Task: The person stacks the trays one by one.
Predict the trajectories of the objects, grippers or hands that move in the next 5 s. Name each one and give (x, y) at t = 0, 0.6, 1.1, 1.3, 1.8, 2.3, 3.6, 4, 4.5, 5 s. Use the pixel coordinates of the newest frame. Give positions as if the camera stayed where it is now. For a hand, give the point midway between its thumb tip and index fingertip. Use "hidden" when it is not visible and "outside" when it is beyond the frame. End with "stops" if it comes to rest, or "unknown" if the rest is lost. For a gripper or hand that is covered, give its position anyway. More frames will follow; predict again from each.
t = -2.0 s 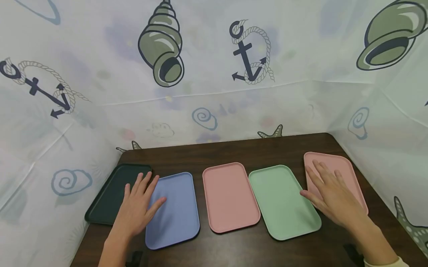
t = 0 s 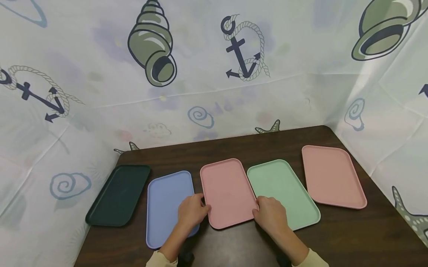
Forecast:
pink tray: (228, 193) (224, 189) (221, 182) (221, 181) (221, 182) (222, 180) stops
left hand: (202, 203) (196, 197) (194, 189) (195, 187) (194, 188) (195, 188) (196, 186) (208, 188) (255, 223) (266, 217)
right hand: (251, 209) (247, 205) (242, 198) (241, 197) (240, 197) (241, 197) (239, 192) (251, 191) (311, 201) unknown

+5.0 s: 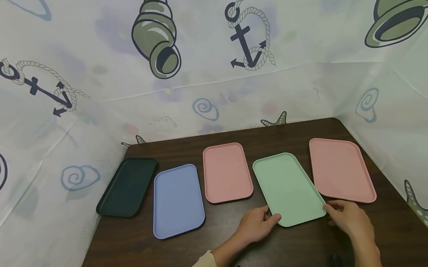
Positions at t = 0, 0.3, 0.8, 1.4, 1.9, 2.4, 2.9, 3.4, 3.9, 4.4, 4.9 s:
light green tray: (288, 188) (288, 188) (289, 188) (289, 188) (287, 183) (262, 176) (237, 173) (226, 169) stops
left hand: (271, 211) (269, 209) (264, 208) (261, 207) (258, 202) (234, 199) (210, 196) (199, 189) stops

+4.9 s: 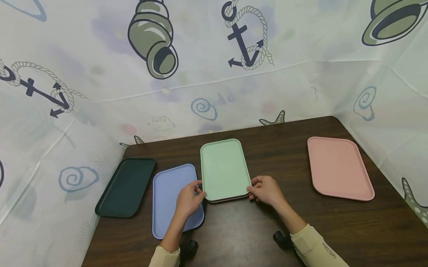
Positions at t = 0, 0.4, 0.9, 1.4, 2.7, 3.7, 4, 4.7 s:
left hand: (198, 187) (198, 187) (198, 186) (199, 187) (198, 192) (143, 224) (146, 225) (149, 225)
right hand: (243, 187) (243, 187) (243, 187) (244, 187) (245, 183) (213, 213) (206, 211) (198, 211)

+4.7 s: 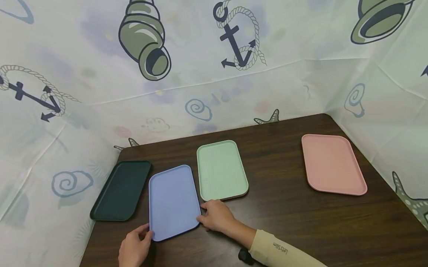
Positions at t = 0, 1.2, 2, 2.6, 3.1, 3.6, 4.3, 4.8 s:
blue tray: (174, 202) (174, 206) (186, 189) (215, 173) (224, 168) (223, 168) stops
left hand: (146, 228) (147, 236) (162, 218) (188, 198) (197, 188) stops
right hand: (194, 211) (195, 212) (208, 198) (235, 188) (244, 182) (242, 181) stops

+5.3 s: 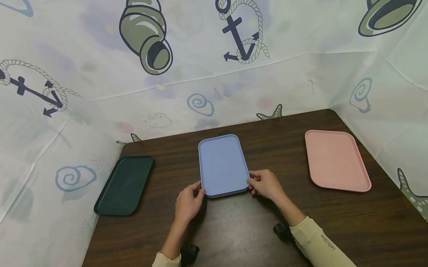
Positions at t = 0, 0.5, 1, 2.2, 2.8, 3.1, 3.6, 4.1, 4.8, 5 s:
pink tray: (337, 160) (337, 160) (337, 160) (337, 160) (338, 164) (339, 163) (337, 160) (331, 157) (309, 154) (299, 154)
left hand: (198, 185) (198, 190) (203, 198) (300, 180) (306, 177) (311, 182) (306, 176) (299, 174) (281, 177) (272, 178)
right hand: (242, 176) (243, 177) (258, 176) (367, 180) (365, 189) (364, 188) (360, 185) (354, 183) (333, 176) (321, 175)

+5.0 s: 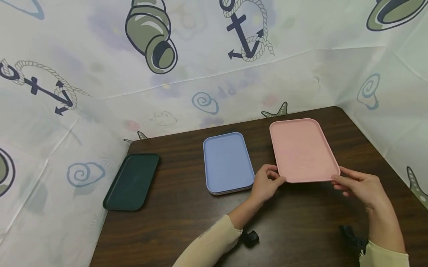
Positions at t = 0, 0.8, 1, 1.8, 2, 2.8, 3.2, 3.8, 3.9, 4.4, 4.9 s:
pink tray: (303, 150) (259, 154) (248, 154) (225, 159) stops
left hand: (276, 174) (236, 182) (225, 183) (201, 184) (201, 184) (202, 184) (202, 183) (203, 184) (203, 184) (203, 185) (202, 192)
right hand: (325, 171) (286, 171) (274, 172) (246, 177) stops

